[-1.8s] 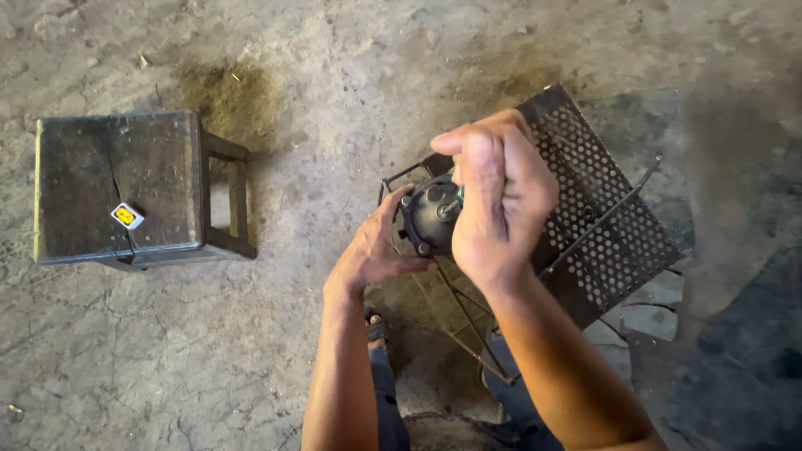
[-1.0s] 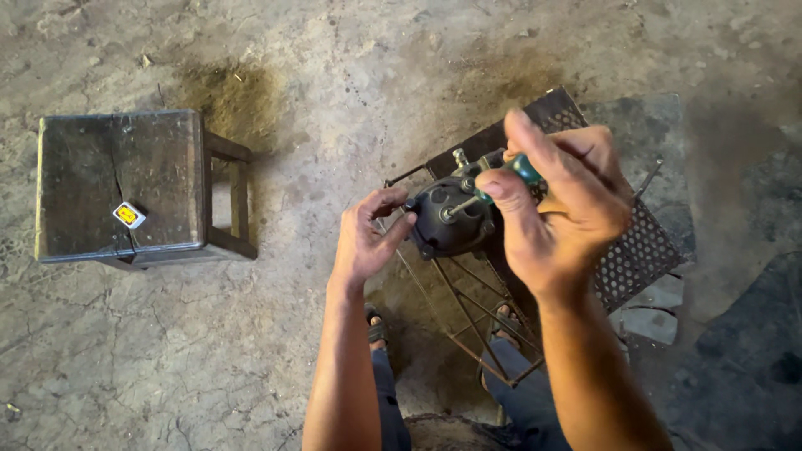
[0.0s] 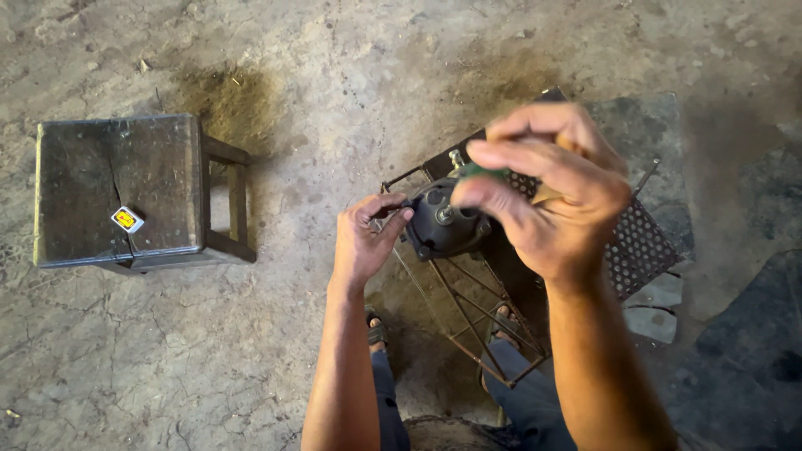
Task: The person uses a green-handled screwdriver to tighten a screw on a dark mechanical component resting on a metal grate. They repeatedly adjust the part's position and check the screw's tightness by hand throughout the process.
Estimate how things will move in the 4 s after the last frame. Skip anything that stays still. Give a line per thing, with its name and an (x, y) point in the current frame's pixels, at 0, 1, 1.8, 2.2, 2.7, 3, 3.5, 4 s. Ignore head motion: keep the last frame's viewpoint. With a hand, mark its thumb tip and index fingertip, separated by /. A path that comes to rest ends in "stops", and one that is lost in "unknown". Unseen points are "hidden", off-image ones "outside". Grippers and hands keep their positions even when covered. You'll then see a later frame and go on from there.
green-handled screwdriver: (476, 175) (471, 185) (464, 186) (466, 189) (473, 174) (556, 160) (541, 186) (529, 200)
right hand: (462, 181)/(477, 150) (489, 151)/(497, 139) (484, 165)/(472, 154) (457, 168)/(477, 146) (449, 179)/(459, 139) (606, 151)/(647, 141) (554, 208)/(561, 201) (529, 225)/(543, 219)

